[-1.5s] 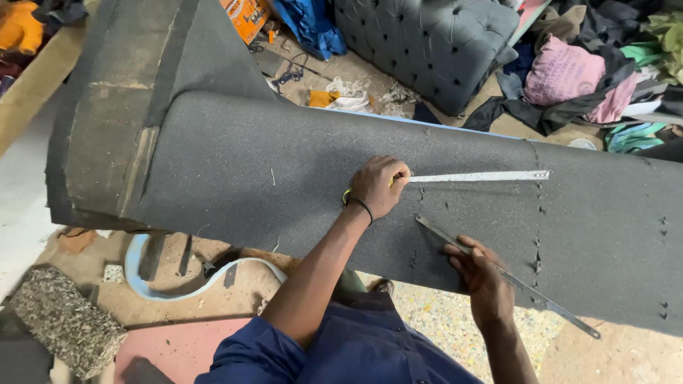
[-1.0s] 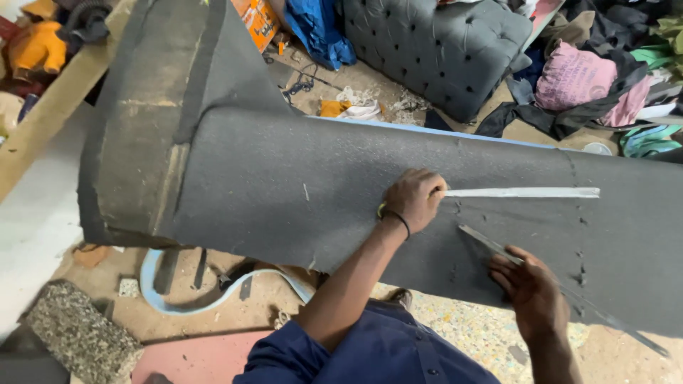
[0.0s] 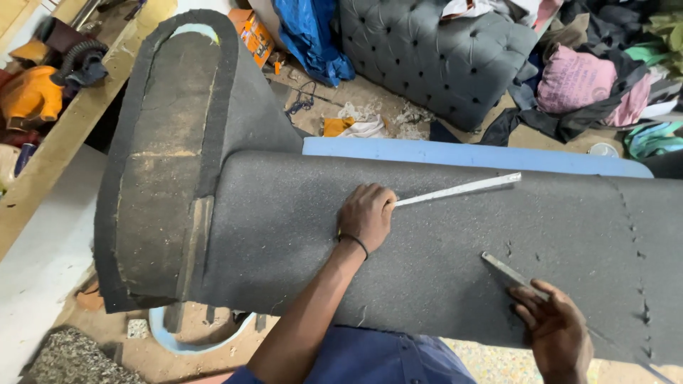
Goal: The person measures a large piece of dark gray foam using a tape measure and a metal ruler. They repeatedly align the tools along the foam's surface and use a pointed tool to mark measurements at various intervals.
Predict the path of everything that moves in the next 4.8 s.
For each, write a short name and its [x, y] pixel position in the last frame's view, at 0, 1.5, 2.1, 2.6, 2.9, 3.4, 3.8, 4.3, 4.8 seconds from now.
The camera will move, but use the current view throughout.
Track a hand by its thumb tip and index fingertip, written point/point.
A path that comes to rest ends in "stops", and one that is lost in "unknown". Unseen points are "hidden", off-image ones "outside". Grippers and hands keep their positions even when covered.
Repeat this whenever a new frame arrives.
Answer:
yellow tape measure with extended white tape: [440, 194] [433, 192] [429, 184] [388, 185] [388, 180] [410, 167] [416, 165] [420, 167] [421, 167]
long thin metal blade (ruler-like): [572, 318] [498, 265] [486, 269] [491, 272] [484, 274] [501, 305] [500, 302] [502, 302] [463, 224]
left hand: [388, 201]/[390, 208] [385, 202]/[386, 204] [378, 180]/[376, 192] [344, 177]/[346, 185] [344, 173]/[344, 183] [358, 161]/[361, 169] [369, 158]/[370, 165] [374, 157]/[375, 164] [378, 160]/[380, 160]
right hand: [554, 298]/[534, 283] [495, 259]/[478, 250] [469, 256]/[454, 248] [470, 259]/[454, 251] [465, 259]/[449, 251] [475, 283]/[462, 273] [475, 283]/[459, 273] [474, 284]/[458, 274] [422, 197]/[420, 187]

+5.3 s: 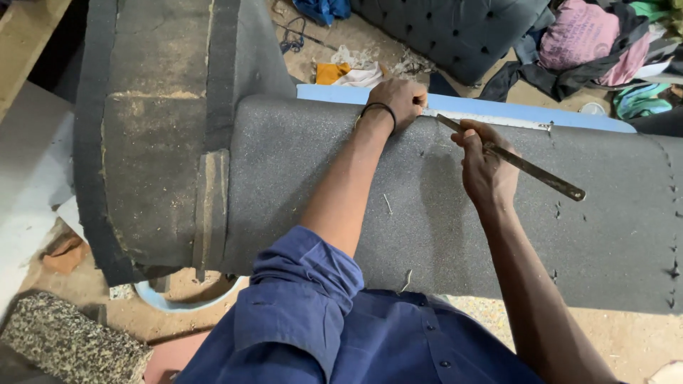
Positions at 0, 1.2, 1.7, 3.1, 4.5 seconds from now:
yellow tape measure with extended white tape: [472, 117] [477, 94] [478, 94] [476, 195] [484, 180]
long thin metal blade (ruler-like): [510, 158] [533, 132] [543, 163] [562, 311] [512, 276]
left hand: [418, 109]/[419, 108] [418, 101]/[417, 101] [416, 102]/[416, 102] [416, 194]/[416, 195] [417, 187]/[412, 185]
right hand: [469, 135]/[460, 125] [478, 128]/[466, 124] [481, 141]/[472, 139] [514, 250]/[502, 236] [474, 229]/[464, 214]

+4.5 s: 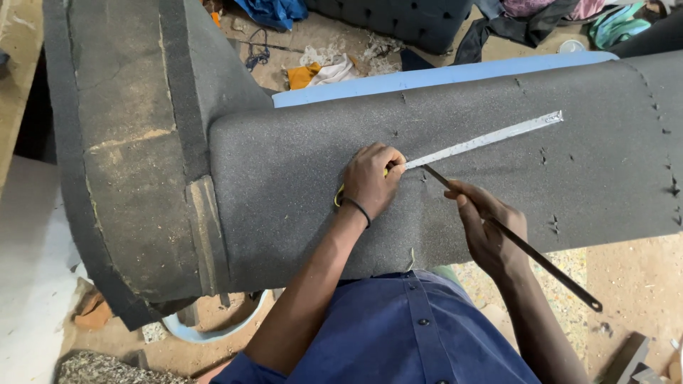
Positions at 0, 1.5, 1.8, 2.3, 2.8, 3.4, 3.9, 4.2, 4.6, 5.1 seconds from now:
yellow tape measure with extended white tape: [465, 146] [481, 228] stops
long thin metal blade (ruler-like): [510, 235] [571, 350] [601, 359] [609, 373] [564, 338] [525, 327] [533, 351] [522, 343] [512, 340] [510, 339]
left hand: [403, 168]/[398, 168] [420, 234]/[420, 237] [416, 236]/[415, 236] [414, 235]/[415, 232] [418, 227]/[415, 231] [407, 225]/[411, 236] [407, 224]/[412, 235] [410, 226]/[413, 235] [416, 230]/[413, 232] [417, 230]/[413, 231]
right hand: [463, 197]/[450, 185] [505, 290]/[494, 275] [530, 297]/[514, 282] [541, 317]/[523, 298] [508, 290]/[492, 267] [470, 279]/[467, 264] [477, 287]/[477, 269] [471, 288]/[466, 270] [470, 285]/[464, 267] [469, 286]/[462, 266]

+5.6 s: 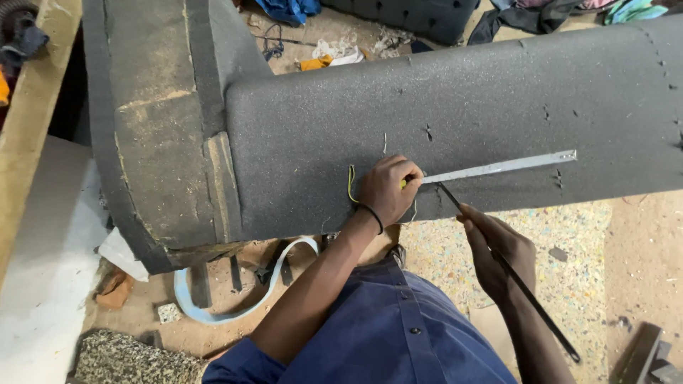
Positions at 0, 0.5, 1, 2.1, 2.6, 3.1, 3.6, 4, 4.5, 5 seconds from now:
yellow tape measure with extended white tape: [482, 170] [482, 170] [483, 175] [330, 64] [331, 64] [331, 65] [332, 65] [337, 67] stops
long thin metal blade (ruler-like): [508, 269] [510, 267] [537, 288] [417, 253] [427, 234] [401, 221] [378, 210] [355, 132] [332, 93] [330, 98]
left hand: [416, 176]/[416, 182] [417, 174]/[418, 182] [418, 180]/[420, 185] [279, 66]/[281, 75] [283, 68]/[284, 74] [277, 68]/[286, 76] [277, 71]/[286, 78] [290, 75]/[293, 75] [289, 71]/[292, 73] [285, 69]/[292, 74]
right hand: [468, 224]/[463, 209] [467, 224]/[462, 208] [489, 253]/[481, 241] [388, 217]/[390, 203] [395, 193]/[393, 183] [365, 182]/[364, 171] [335, 168]/[332, 158] [311, 100]/[317, 93] [293, 74]/[294, 68] [293, 75]/[295, 76]

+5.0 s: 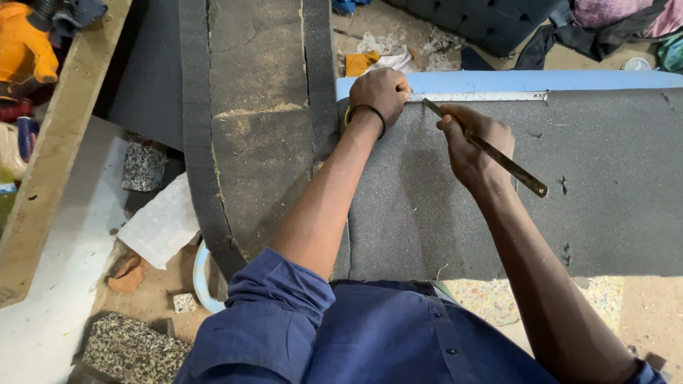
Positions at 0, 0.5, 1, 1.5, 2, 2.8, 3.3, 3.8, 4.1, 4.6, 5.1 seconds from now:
yellow tape measure with extended white tape: [463, 97] [467, 69] [467, 68] [468, 71] [468, 73] [470, 98] [479, 190] [476, 185] stops
long thin metal blade (ruler-like): [485, 147] [492, 112] [496, 109] [500, 129] [491, 134] [544, 281] [598, 333] [590, 335] [585, 333] [517, 298] [501, 288]
left hand: [398, 92]/[406, 99] [395, 82]/[400, 92] [393, 85]/[402, 91] [403, 86]/[402, 89] [398, 85]/[400, 91] [404, 106]/[398, 108] [417, 192]/[416, 195] [412, 191]/[415, 191] [412, 189]/[415, 190] [417, 184]/[414, 188] [412, 186]/[412, 187]
right hand: [446, 117]/[438, 114] [449, 92]/[440, 93] [445, 99]/[438, 96] [449, 110]/[440, 107] [444, 113]/[437, 110] [479, 225]/[468, 213] [536, 255]/[527, 236] [534, 264]/[524, 245] [527, 259]/[520, 241] [470, 239]/[463, 221] [460, 232]/[455, 216]

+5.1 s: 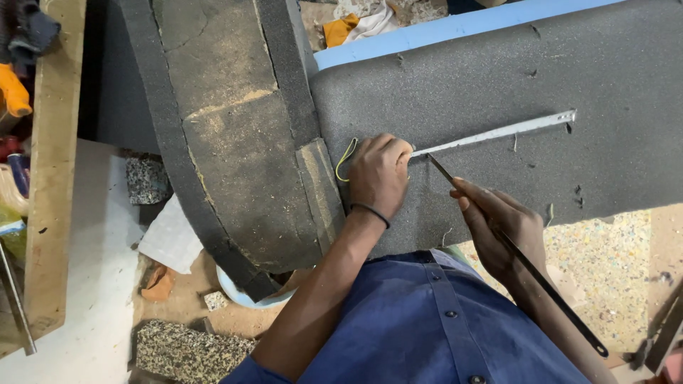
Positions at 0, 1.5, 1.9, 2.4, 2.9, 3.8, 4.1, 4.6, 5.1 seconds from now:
yellow tape measure with extended white tape: [476, 138] [488, 121] [501, 188] [505, 208] [493, 210] [491, 207] [495, 204] [493, 149] [498, 156]
long thin metal blade (ruler-like): [514, 251] [505, 247] [561, 338] [622, 359] [634, 359] [539, 328] [534, 331] [528, 321] [526, 318]
left hand: [407, 156]/[407, 157] [410, 154]/[407, 151] [426, 197]/[425, 200] [434, 218]/[436, 219] [424, 220]/[427, 217] [422, 216]/[421, 218] [423, 215]/[421, 216] [411, 203]/[409, 204] [413, 206]/[412, 208]
right hand: [463, 198]/[456, 182] [464, 194]/[456, 179] [496, 268]/[486, 247] [541, 280]/[524, 260] [554, 285]/[539, 267] [485, 273]/[476, 255] [483, 278]/[474, 262] [479, 266]/[468, 247] [482, 276]/[472, 258]

